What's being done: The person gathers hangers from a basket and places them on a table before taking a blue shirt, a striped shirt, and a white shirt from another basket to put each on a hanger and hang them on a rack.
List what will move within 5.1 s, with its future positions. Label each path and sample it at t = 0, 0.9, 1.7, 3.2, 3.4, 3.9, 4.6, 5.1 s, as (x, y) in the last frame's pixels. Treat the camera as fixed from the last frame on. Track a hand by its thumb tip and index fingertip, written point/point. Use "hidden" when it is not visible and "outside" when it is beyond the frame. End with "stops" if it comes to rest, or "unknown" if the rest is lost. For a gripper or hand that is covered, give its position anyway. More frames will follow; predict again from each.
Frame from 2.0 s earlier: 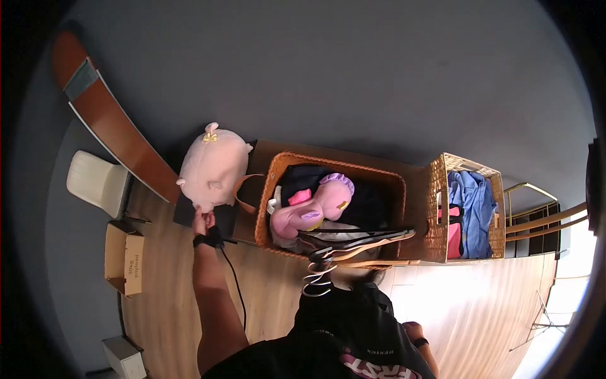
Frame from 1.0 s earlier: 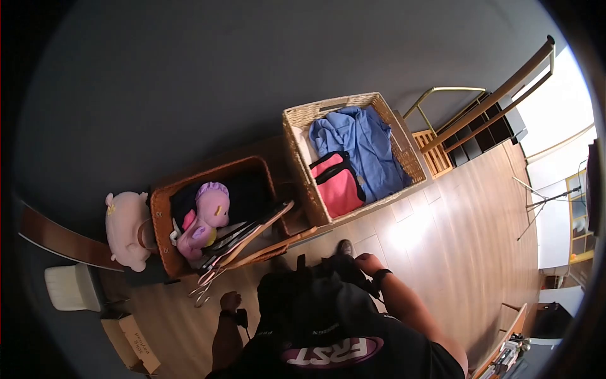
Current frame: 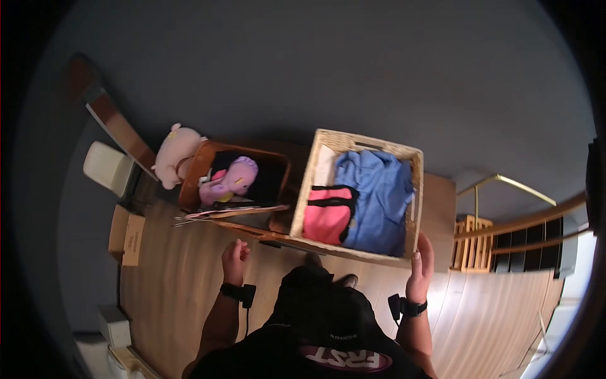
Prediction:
bunch of wooden and plastic hangers: (227, 214) (229, 208) (237, 204) (357, 175) (420, 182) (440, 210) (431, 223) (429, 220)
black plastic hanger: hidden (237, 202) hidden (331, 190) (407, 190) (438, 213) (430, 222) (429, 219)
left hand: (237, 240)/(244, 245) (216, 198)/(206, 199) (220, 192)/(218, 195) (337, 171)/(323, 143) (441, 181)/(424, 155) (459, 227)/(459, 207) (420, 230)/(419, 210) (396, 228)/(395, 206)
right hand: (414, 252)/(419, 234) (420, 247)/(424, 229) (409, 246)/(417, 227) (455, 221)/(452, 203) (458, 246)/(470, 217) (442, 248)/(447, 233) (431, 248)/(434, 248) (432, 241)/(436, 235)

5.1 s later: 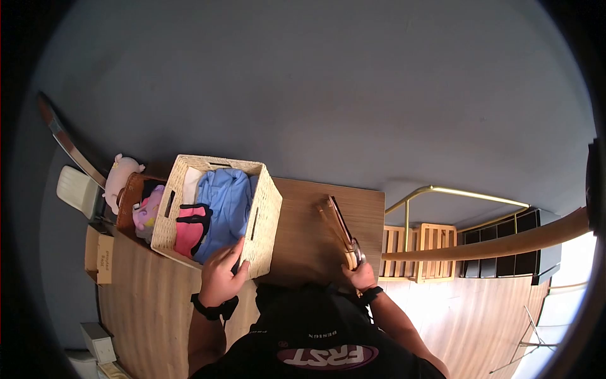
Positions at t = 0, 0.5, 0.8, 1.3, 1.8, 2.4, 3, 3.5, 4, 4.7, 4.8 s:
bunch of wooden and plastic hangers: (346, 241) (344, 239) (342, 238) (348, 235) (349, 219) (340, 221) (320, 201) (307, 187) (310, 184) (321, 209) (329, 213)
black plastic hanger: (349, 239) (347, 236) (346, 236) (351, 232) (352, 214) (345, 219) (321, 196) (309, 181) (316, 178) (328, 204) (335, 210)
left hand: (247, 263)/(243, 240) (251, 251)/(247, 239) (250, 251)/(246, 240) (249, 252)/(245, 241) (249, 251)/(245, 241) (248, 251)/(245, 241) (247, 251)/(244, 241) (246, 251)/(243, 243) (247, 252)/(243, 242) (248, 253)/(240, 236) (252, 255)/(244, 236)
right hand: (343, 267)/(352, 258) (342, 265)/(350, 257) (342, 266)/(349, 256) (343, 260)/(354, 249) (350, 243)/(361, 236) (346, 246)/(353, 236) (330, 220)/(339, 208) (315, 203)/(330, 184) (324, 207)/(336, 187) (325, 237)/(330, 229) (331, 243)/(337, 234)

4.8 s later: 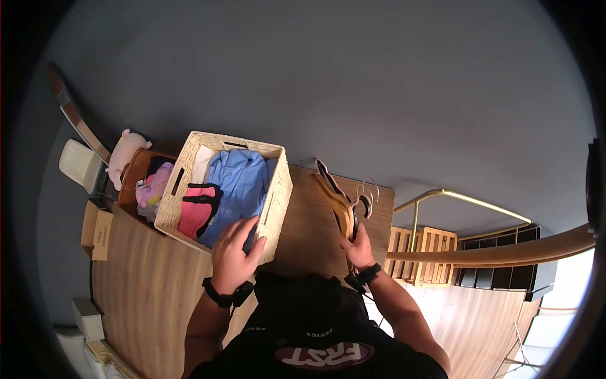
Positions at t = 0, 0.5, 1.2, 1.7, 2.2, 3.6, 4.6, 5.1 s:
bunch of wooden and plastic hangers: (341, 206) (331, 210) (346, 243) (337, 266) (342, 194) (308, 169) (310, 173) (314, 177)
black plastic hanger: (347, 203) (336, 215) (349, 250) (342, 270) (342, 200) (305, 174) (305, 177) (311, 178)
left hand: (265, 240)/(258, 220) (350, 253)/(340, 235) (340, 254)/(340, 237) (325, 274)/(325, 250) (259, 239)/(251, 230) (258, 238)/(253, 233) stops
right hand: (340, 236)/(347, 227) (322, 257)/(334, 229) (372, 245)/(379, 218) (351, 273)/(354, 257) (349, 214)/(362, 203) (337, 205)/(340, 190) (338, 201)/(338, 196) (355, 225)/(361, 216)

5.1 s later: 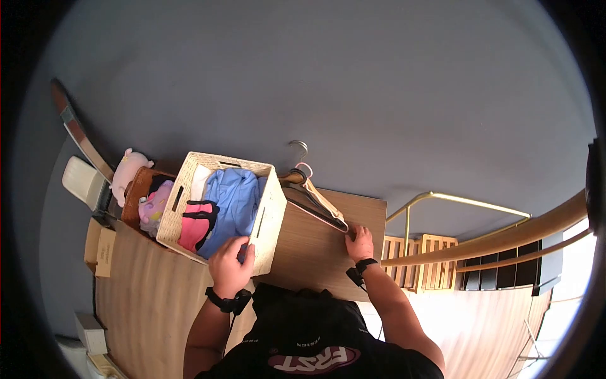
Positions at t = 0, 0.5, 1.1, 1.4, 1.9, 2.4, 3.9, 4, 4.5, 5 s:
black plastic hanger: (303, 192) (304, 193) (303, 196) (303, 196) (302, 194) (301, 197) (342, 229) (347, 239) (339, 243) (320, 252)
left hand: (252, 246)/(247, 242) (251, 247)/(248, 242) (251, 246)/(248, 242) (252, 246)/(248, 242) (252, 246)/(248, 242) (251, 247)/(247, 242) (253, 242)/(249, 237) (253, 243)/(250, 238) (249, 248)/(244, 242) (221, 248)/(218, 232)
right hand: (348, 235)/(353, 226) (345, 231)/(346, 224) (347, 224)/(349, 221) (344, 222)/(348, 220) (336, 228)/(344, 220) (334, 229)/(339, 222) (376, 265)/(384, 272) (377, 273)/(384, 279) (364, 281)/(369, 283) (338, 288)/(341, 280)

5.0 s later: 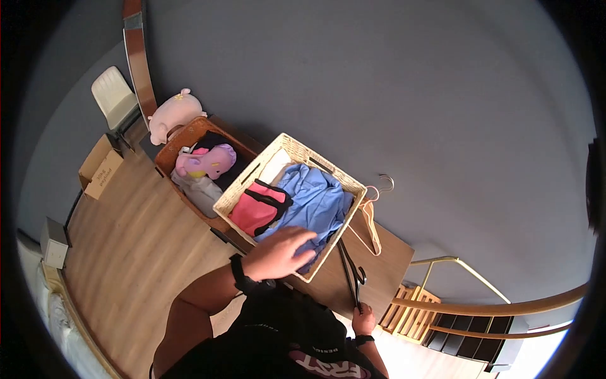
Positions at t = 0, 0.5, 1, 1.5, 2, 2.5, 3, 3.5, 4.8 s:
black plastic hanger: (351, 272) (351, 272) (352, 278) (355, 277) (356, 276) (357, 277) (357, 279) (356, 286) (361, 310)
pink pouch with black trim: (259, 208) (259, 208) (263, 213) (263, 213) (259, 214) (150, 125) (216, 192) stops
blue shirt: (311, 205) (311, 205) (311, 205) (311, 205) (311, 205) (311, 205) (311, 205) (306, 221) (304, 210)
left hand: (312, 251)/(312, 234) (266, 210)/(274, 196) (266, 210)/(273, 191) (268, 209)/(277, 192) (265, 207)/(268, 194) (136, 119)/(142, 108) (212, 174)/(210, 166) (316, 194)/(317, 176) (308, 179)/(303, 173)
right hand: (356, 308)/(360, 302) (348, 282)/(353, 277) (346, 299)/(351, 296) (348, 300)/(352, 294) (346, 300)/(351, 293) (348, 300)/(355, 293) (350, 301)/(354, 296) (349, 306)/(350, 303) (356, 325)/(353, 325)

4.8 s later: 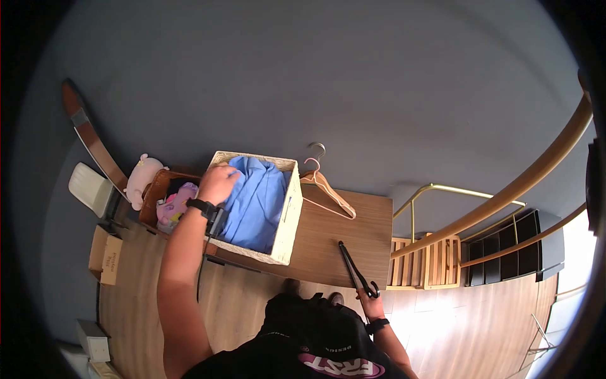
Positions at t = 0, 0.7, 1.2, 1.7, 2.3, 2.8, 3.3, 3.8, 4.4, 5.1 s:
black plastic hanger: (358, 274) (353, 277) (298, 296) (247, 302) (259, 291) (266, 294) (275, 303) (252, 313) (244, 316) (288, 307)
blue shirt: (254, 203) (124, 230) (158, 339) (204, 341) (245, 315) (258, 317) (262, 313) (249, 317) (263, 325) (250, 315)
right hand: (360, 290)/(359, 292) (363, 292)/(363, 293) (315, 308)/(318, 309) (260, 319)/(263, 314) (263, 321)/(267, 304) (276, 323)/(271, 319) (287, 328)/(280, 319) (258, 334)/(260, 325) (258, 346)/(254, 331) (295, 326)/(294, 317)

